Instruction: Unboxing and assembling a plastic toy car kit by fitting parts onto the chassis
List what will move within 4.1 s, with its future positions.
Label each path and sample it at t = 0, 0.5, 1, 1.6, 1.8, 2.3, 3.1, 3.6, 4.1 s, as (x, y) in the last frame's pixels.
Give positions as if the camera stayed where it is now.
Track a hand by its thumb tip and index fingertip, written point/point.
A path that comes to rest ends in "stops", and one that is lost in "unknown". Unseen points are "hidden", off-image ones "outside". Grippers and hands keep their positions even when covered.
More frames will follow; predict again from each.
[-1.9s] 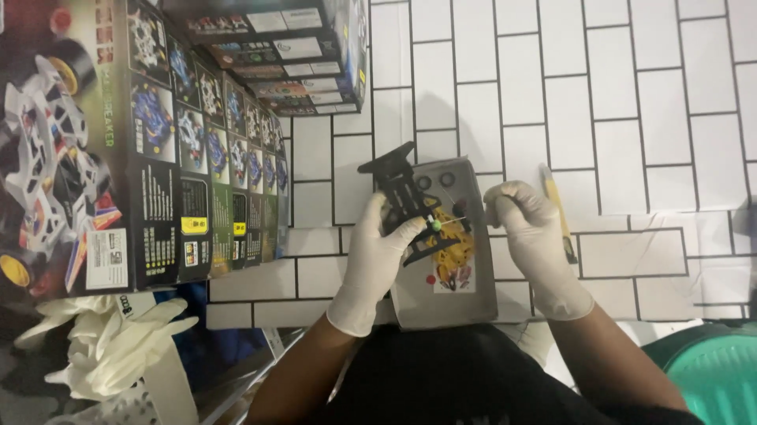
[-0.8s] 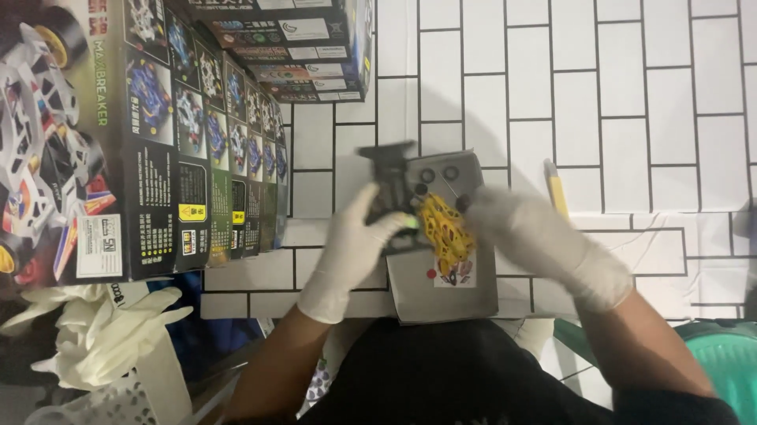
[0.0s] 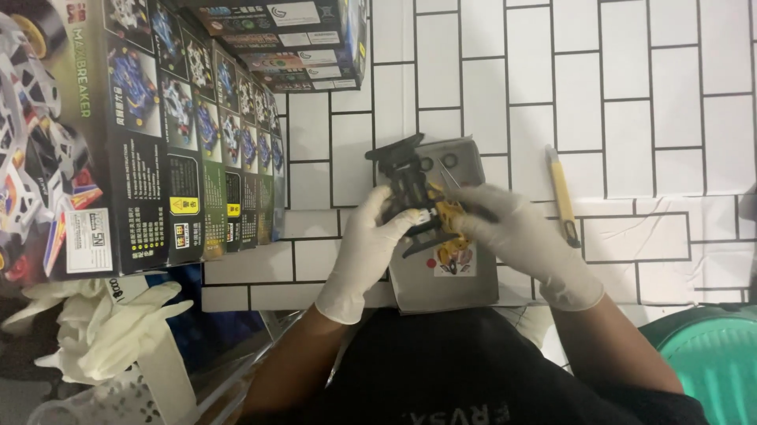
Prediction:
black toy car chassis: (412, 196) (426, 229) (423, 240) stops
left hand: (440, 209)/(412, 186) (383, 203)/(370, 174) (445, 238)/(446, 190) (459, 199)/(469, 168) (456, 197)/(468, 166) (463, 192)/(471, 170) (459, 184)/(449, 155) (469, 202)/(469, 192) (480, 207)/(472, 195)
right hand: (446, 227)/(442, 199) (444, 268)/(448, 247) (427, 222)/(427, 214) (462, 196)/(453, 184) (464, 196)/(456, 186) (462, 197)/(459, 191) (457, 182)/(442, 163) (459, 211)/(452, 197) (470, 197)/(465, 193)

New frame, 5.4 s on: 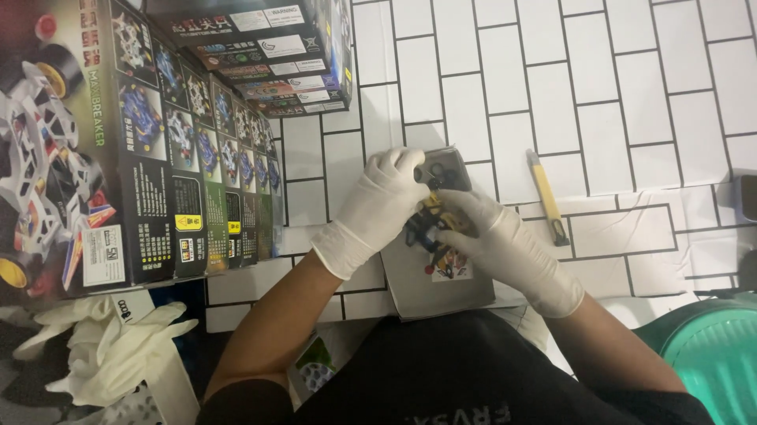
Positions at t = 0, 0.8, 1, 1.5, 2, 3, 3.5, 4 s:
black toy car chassis: (425, 229) (401, 243) (402, 250) (403, 260) (402, 268) (414, 273) stops
yellow utility knife: (546, 197) (546, 197) (546, 197) (546, 197) (546, 197) (546, 197) (539, 184) (452, 265)
small silver motor: hidden hidden hidden hidden hidden (440, 260) (411, 238) (414, 240)
left hand: (410, 197)/(408, 192) (386, 233)/(384, 235) (388, 242)/(383, 243) (390, 254)/(387, 255) (389, 263)/(385, 264) (463, 279)/(444, 241) (408, 238)/(424, 261) (424, 237)/(441, 218)
right hand: (436, 238)/(434, 196) (422, 256)/(418, 225) (419, 262)/(417, 235) (421, 278)/(414, 238) (427, 279)/(417, 252) (438, 267)/(442, 247) (536, 190)/(549, 197) (468, 280)/(438, 254)

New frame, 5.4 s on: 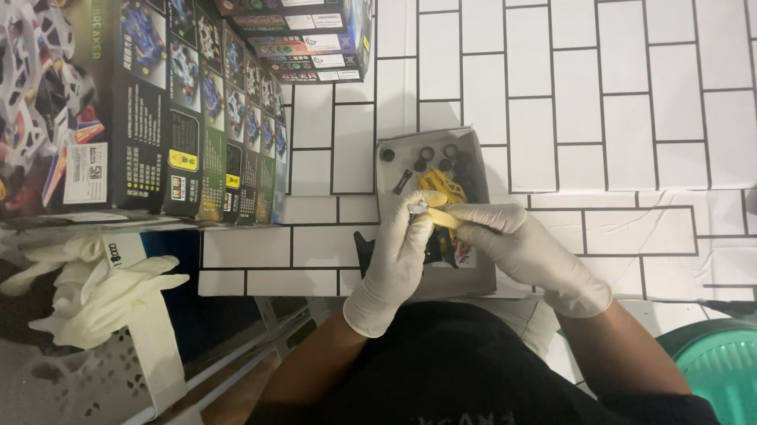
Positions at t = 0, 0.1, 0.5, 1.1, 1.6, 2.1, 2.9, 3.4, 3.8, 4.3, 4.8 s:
black toy car chassis: (414, 250) (414, 250) (414, 250) (414, 250) (414, 250) (414, 250) (414, 250) (399, 245) (416, 220) (399, 194) (424, 199)
yellow utility knife: (452, 221) (453, 221) (455, 225) (463, 230) (461, 228) (454, 227) (561, 186) (564, 190) (571, 196) stops
small silver motor: (418, 209) (419, 209) (420, 216) (420, 216) (419, 219) (413, 217) (414, 187) (415, 169) (415, 169) hidden hidden
left hand: (423, 210)/(435, 197) (425, 212)/(436, 197) (430, 217)/(440, 200) (431, 223)/(438, 195) (440, 217)/(444, 205) (427, 211)/(435, 197) (421, 206)/(417, 163) (368, 238)/(371, 219) (377, 193)/(390, 175) (377, 178)/(423, 161) (413, 213)/(413, 183)
right hand: (449, 235)/(431, 214) (453, 237)/(435, 217) (459, 238)/(442, 221) (474, 233)/(447, 222) (458, 239)/(445, 218) (458, 236)/(455, 218) (574, 197)/(557, 190) (551, 192)/(555, 163) (441, 254)/(446, 199) (423, 242)/(442, 195) (432, 231)/(423, 205)

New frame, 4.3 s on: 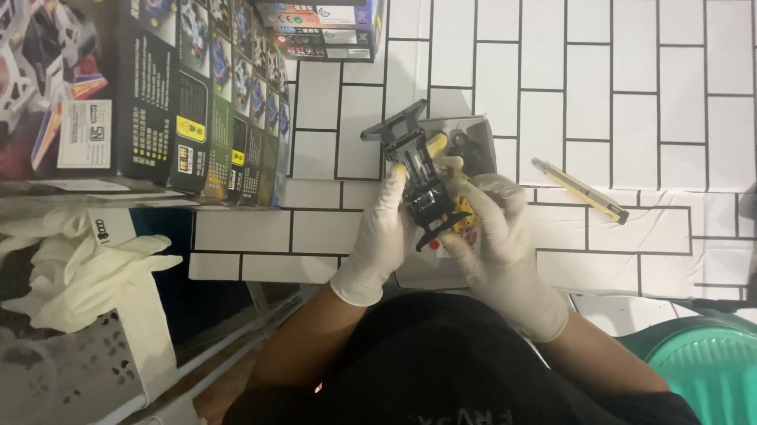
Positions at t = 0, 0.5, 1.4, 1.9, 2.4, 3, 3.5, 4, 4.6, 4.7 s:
black toy car chassis: (420, 179) (435, 187) (407, 179) (424, 185) (428, 187) (428, 193) (416, 185) (492, 169) stops
gray cardboard box tray: (445, 203) (445, 203) (445, 203) (445, 203) (445, 203) (445, 203) (445, 203) (446, 203) (508, 173) (511, 172)
printed toy car box lid: hidden hidden hidden hidden hidden hidden hidden (448, 206) (514, 178) (518, 176)
left hand: (401, 160)/(445, 145) (419, 201)/(420, 171) (383, 155)/(421, 162) (413, 176)/(424, 172) (416, 194)/(418, 183) (418, 169)/(434, 167) (420, 173)/(406, 160) (402, 198)/(380, 187) (444, 163)/(437, 151) (449, 158)/(441, 151)
right hand: (440, 230)/(465, 182) (449, 219)/(444, 191) (451, 211)/(444, 201) (435, 216)/(429, 200) (429, 216)/(425, 204) (416, 206)/(421, 191) (468, 195)/(466, 184) (490, 203)/(504, 208) (565, 172)/(572, 174) (571, 171)/(576, 175)

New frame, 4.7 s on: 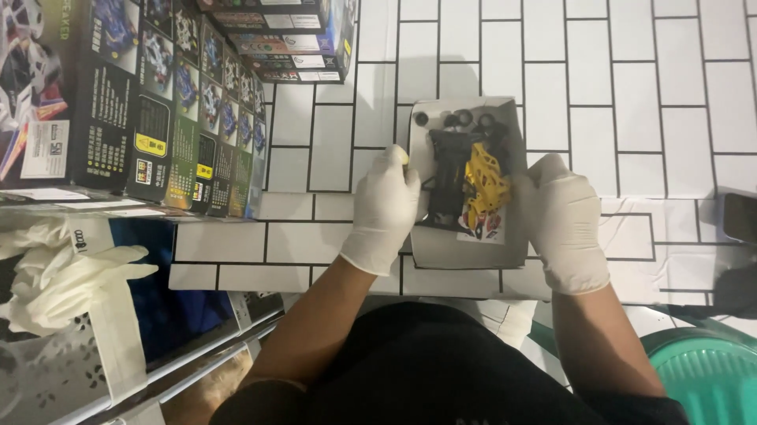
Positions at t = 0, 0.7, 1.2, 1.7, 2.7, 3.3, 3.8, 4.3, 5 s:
black toy car chassis: (448, 179) (423, 160) (329, 178) (329, 178) hidden hidden hidden hidden hidden
gray cardboard box tray: (467, 183) (445, 164) (346, 182) (414, 174) (444, 234) hidden hidden hidden hidden
printed toy car box lid: (470, 187) (513, 192) (469, 192) (516, 150) (442, 147) (436, 171) stops
left hand: (408, 172)/(400, 165) (400, 164)/(385, 137) (299, 178)/(290, 160) (375, 171)/(364, 149) (428, 219)/(386, 156) (394, 250)/(373, 251) (396, 246)/(374, 207) (398, 252)/(401, 209) (405, 252)/(405, 210)
right hand: (523, 182)/(529, 185) (500, 163)/(515, 134) (415, 199)/(403, 168) (559, 176)/(551, 163) (485, 173)/(491, 136) (477, 255)/(476, 168) (476, 259)/(467, 164) (495, 247)/(469, 202) (496, 247)/(486, 210)

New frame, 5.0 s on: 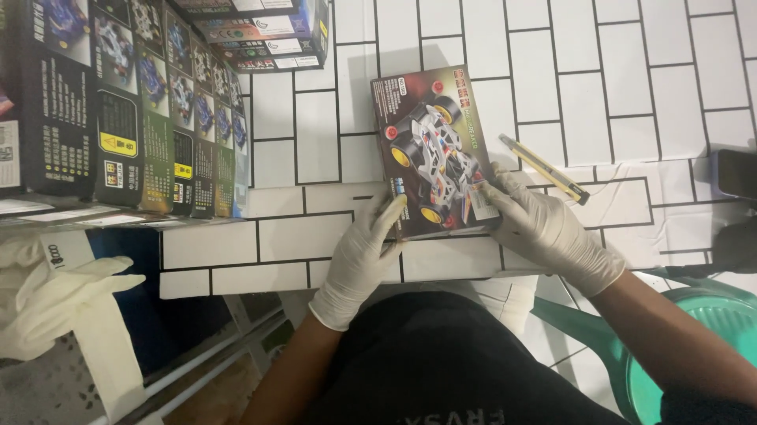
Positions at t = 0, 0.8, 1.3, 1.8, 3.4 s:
printed toy car box lid: (435, 151) (435, 137) (435, 136) (435, 141) outside
left hand: (405, 239)/(403, 195) (407, 225)/(393, 223) (400, 223)/(390, 211) (417, 228)/(417, 182) (298, 49)/outside
right hand: (497, 226)/(485, 188) (415, 227)/(385, 208) (407, 234)/(389, 213) (442, 232)/(468, 142) outside

